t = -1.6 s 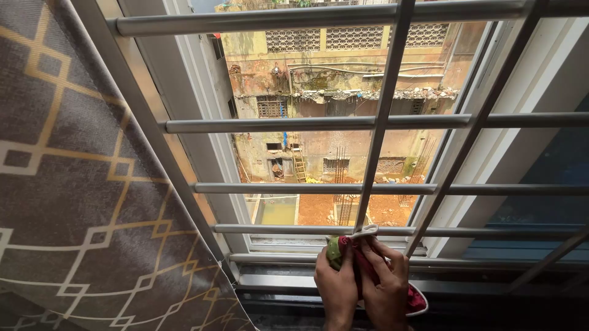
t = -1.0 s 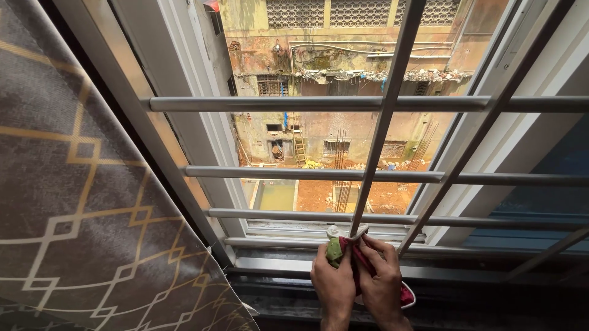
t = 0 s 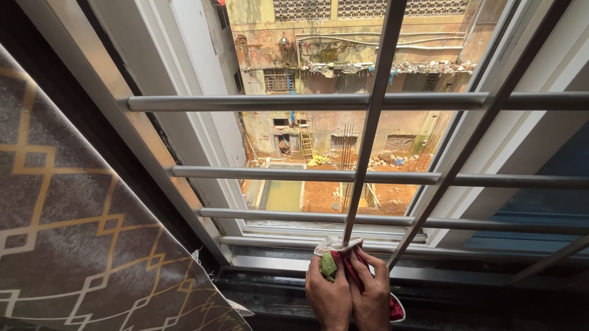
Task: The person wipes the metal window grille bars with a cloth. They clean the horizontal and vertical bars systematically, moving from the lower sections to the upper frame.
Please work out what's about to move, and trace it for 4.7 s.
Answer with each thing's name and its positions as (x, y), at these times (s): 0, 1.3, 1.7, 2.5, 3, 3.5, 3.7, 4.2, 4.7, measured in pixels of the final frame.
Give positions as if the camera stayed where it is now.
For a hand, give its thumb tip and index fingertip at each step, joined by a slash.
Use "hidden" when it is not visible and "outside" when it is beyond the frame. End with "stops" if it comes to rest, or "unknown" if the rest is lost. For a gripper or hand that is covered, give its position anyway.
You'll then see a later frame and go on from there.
green, maroon and white cloth: (341, 261) (286, 268) (308, 270) (349, 284) (363, 291) (379, 290) (392, 281) (403, 265) (403, 251)
left hand: (339, 256)/(331, 261) (285, 268)/(271, 261) (310, 274)/(301, 272) (351, 293)/(341, 281) (361, 306)/(359, 287) (379, 297)/(372, 288) (393, 286)/(391, 270) (397, 261)/(388, 260) (396, 250)/(386, 236)
right hand: (347, 273)/(350, 252) (290, 280)/(293, 265) (312, 287)/(316, 267) (360, 290)/(363, 270) (371, 303)/(372, 279) (384, 297)/(391, 282) (399, 284)/(407, 273) (415, 262)/(421, 245) (409, 266)/(418, 254)

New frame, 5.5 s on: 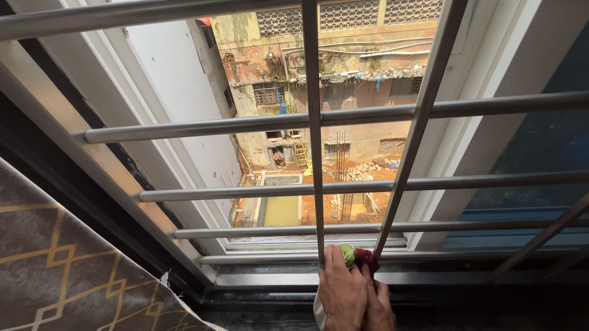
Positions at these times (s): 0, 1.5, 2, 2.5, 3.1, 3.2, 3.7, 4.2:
green, maroon and white cloth: (357, 258) (356, 262) (362, 247) (351, 229) (354, 217) (356, 205) (350, 184) (349, 212)
left hand: (359, 264)/(343, 252) (350, 281)/(338, 248) (348, 267)/(336, 224) (346, 241)/(338, 215) (339, 244)/(332, 212) (347, 230)/(343, 200) (354, 228)/(326, 179) (343, 237)/(324, 212)
right hand: (351, 294)/(364, 265) (357, 299)/(369, 253) (350, 274)/(380, 228) (338, 254)/(353, 218) (350, 252)/(380, 189) (346, 241)/(381, 181) (339, 221)/(353, 177) (333, 239)/(374, 186)

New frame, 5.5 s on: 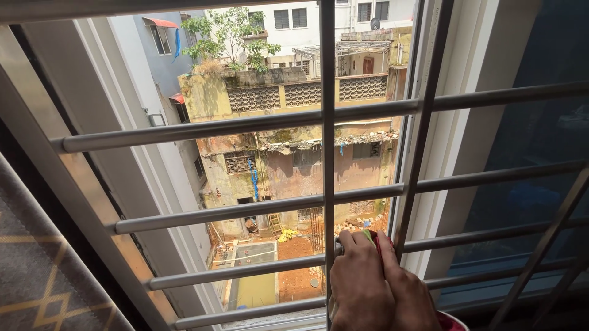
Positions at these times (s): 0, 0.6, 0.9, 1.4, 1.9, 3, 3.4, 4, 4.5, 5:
green, maroon and white cloth: (372, 239) (369, 269) (375, 282) (386, 237) (382, 226) (394, 273) (380, 272) (402, 240) (410, 200) (401, 190)
left hand: (381, 269)/(357, 248) (373, 282)/(356, 256) (366, 293)/(357, 277) (385, 250)/(365, 231) (384, 234)/(368, 211) (384, 229)/(371, 196) (375, 233)/(370, 216) (408, 246)/(388, 224) (406, 192)/(395, 186) (401, 181)/(384, 175)
right hand: (369, 279)/(386, 226) (370, 292)/(384, 247) (388, 296)/(394, 264) (393, 258)/(410, 230) (381, 242)/(392, 224) (373, 234)/(382, 199) (373, 245)/(379, 213) (414, 255)/(421, 233) (425, 193)/(430, 171) (424, 188)/(425, 169)

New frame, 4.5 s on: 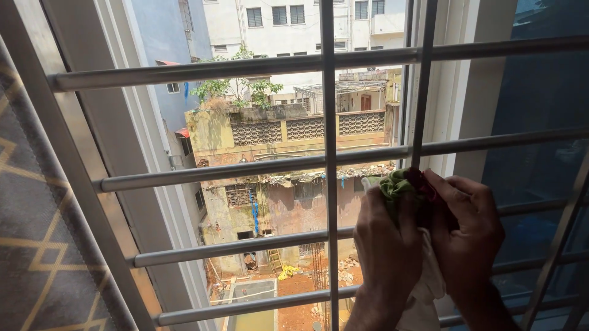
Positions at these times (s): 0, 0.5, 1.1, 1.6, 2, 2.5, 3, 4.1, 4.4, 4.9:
green, maroon and white cloth: (412, 207) (402, 197) (398, 205) (413, 223) (411, 228) (403, 253) (396, 208) (365, 208) (358, 224) (371, 228)
left hand: (407, 198)/(395, 194) (401, 186)/(384, 182) (414, 197)/(386, 190) (430, 241)/(391, 214) (425, 248)/(389, 220) (411, 262)/(387, 237) (381, 210)/(368, 191) (358, 189)/(356, 185) (337, 216)/(349, 192) (337, 204)/(353, 179)
right hand: (427, 199)/(430, 175) (426, 193)/(425, 175) (413, 221)/(424, 189) (427, 224)/(415, 203) (424, 238)/(426, 204) (410, 269)/(419, 237) (404, 202)/(406, 166) (369, 188)/(372, 170) (352, 199)/(357, 177) (358, 175)/(344, 161)

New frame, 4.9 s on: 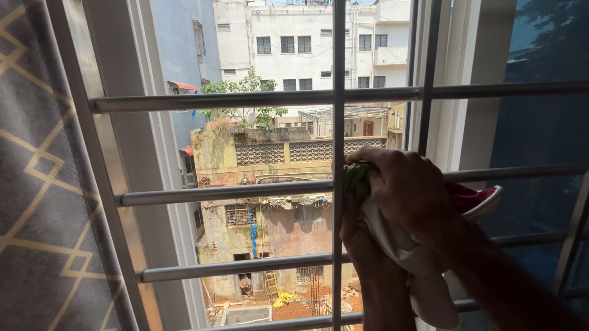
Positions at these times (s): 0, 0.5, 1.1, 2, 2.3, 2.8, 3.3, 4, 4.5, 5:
green, maroon and white cloth: (382, 221) (381, 240) (350, 214) (347, 184) (346, 183) (349, 194) (347, 208) (341, 221) (320, 220) (333, 269)
left hand: (348, 199)/(364, 175) (353, 225)/(368, 202) (333, 175)/(312, 178) (328, 129)/(317, 143) (331, 143)/(324, 148) (336, 163)/(334, 157) (353, 199)/(335, 176) (344, 238)/(330, 214) (339, 231)/(309, 200) (307, 179)/(299, 196)
right hand: (369, 169)/(356, 157) (380, 214)/(349, 186) (364, 193)/(354, 164) (355, 155)/(361, 130) (354, 166)/(354, 143) (352, 176)/(353, 157) (350, 197)/(353, 185) (347, 237)/(349, 210) (328, 226)/(327, 197) (314, 194)/(324, 198)

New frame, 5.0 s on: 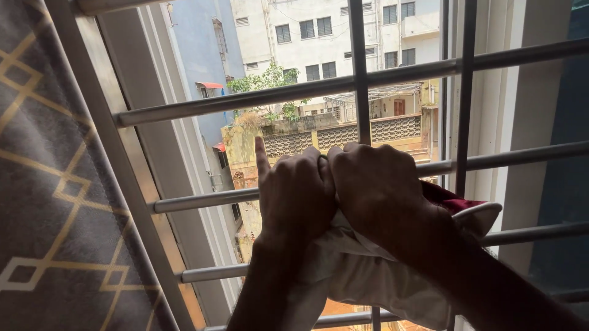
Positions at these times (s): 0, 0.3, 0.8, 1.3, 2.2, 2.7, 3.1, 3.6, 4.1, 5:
green, maroon and white cloth: (359, 253) (355, 258) (332, 203) (350, 230) (397, 200) (455, 263) (456, 253) (481, 205) (482, 206) (481, 234)
left hand: (326, 155)/(319, 174) (327, 169)/(317, 170) (342, 223)/(325, 193) (352, 239)/(341, 219) (413, 225)/(393, 196) (443, 178)/(425, 157) (455, 174)/(441, 147) (463, 114)/(433, 89) (453, 122)/(457, 123) (493, 157)/(463, 126)
right hand: (333, 171)/(346, 174) (335, 183)/(348, 182) (343, 231)/(340, 194) (355, 259)/(352, 228) (415, 205)/(406, 169) (445, 198)/(449, 155) (458, 203)/(463, 159) (505, 104)/(509, 98) (483, 111)/(490, 108) (492, 147)/(489, 122)

